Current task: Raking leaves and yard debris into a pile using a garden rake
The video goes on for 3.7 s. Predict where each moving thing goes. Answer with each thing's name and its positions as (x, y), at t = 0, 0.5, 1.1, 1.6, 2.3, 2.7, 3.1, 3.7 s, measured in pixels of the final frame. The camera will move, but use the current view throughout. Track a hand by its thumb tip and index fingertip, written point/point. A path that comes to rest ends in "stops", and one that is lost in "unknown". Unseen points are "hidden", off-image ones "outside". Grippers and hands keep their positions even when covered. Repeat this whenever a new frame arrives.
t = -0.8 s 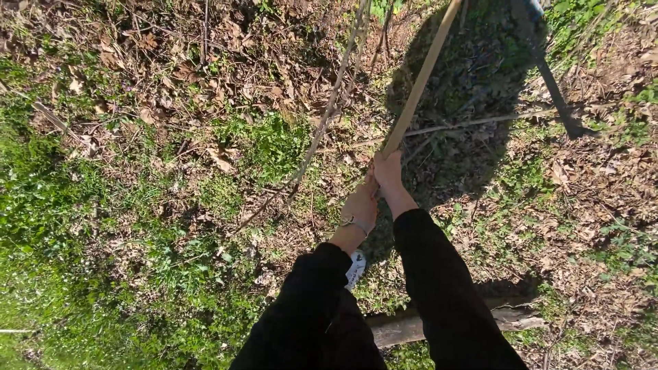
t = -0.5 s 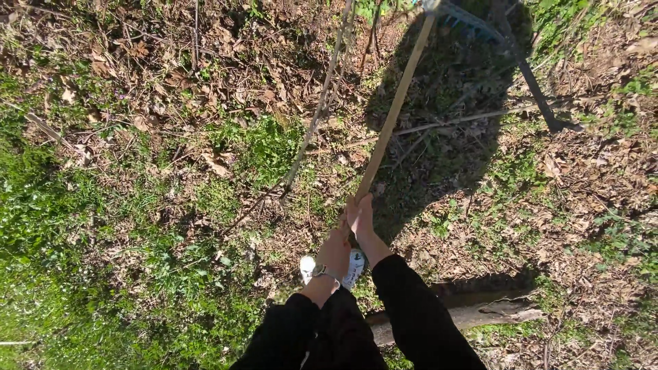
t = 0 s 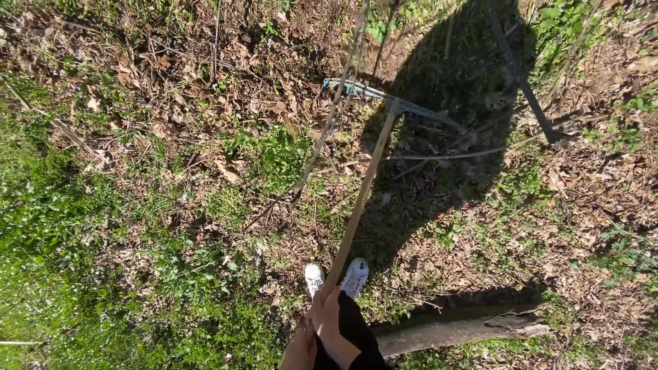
wooden-handled garden rake with blue tines: (363, 195) (402, 126) (406, 122) (421, 138) (526, 99) (586, 41) outside outside
left hand: (315, 342)/(307, 332) (346, 268)/(342, 265) (355, 253)/(347, 253) (344, 296)/(339, 296) (402, 252)/(397, 242) (450, 204)/(440, 200) (495, 173)/(490, 168) (576, 116)/(563, 117)
right hand: (317, 289)/(325, 286) (356, 222)/(356, 227) (355, 210)/(364, 211) (351, 249)/(357, 251) (426, 199)/(432, 208) (475, 149)/(478, 157) (537, 101)/(539, 115) (576, 71)/(586, 80)

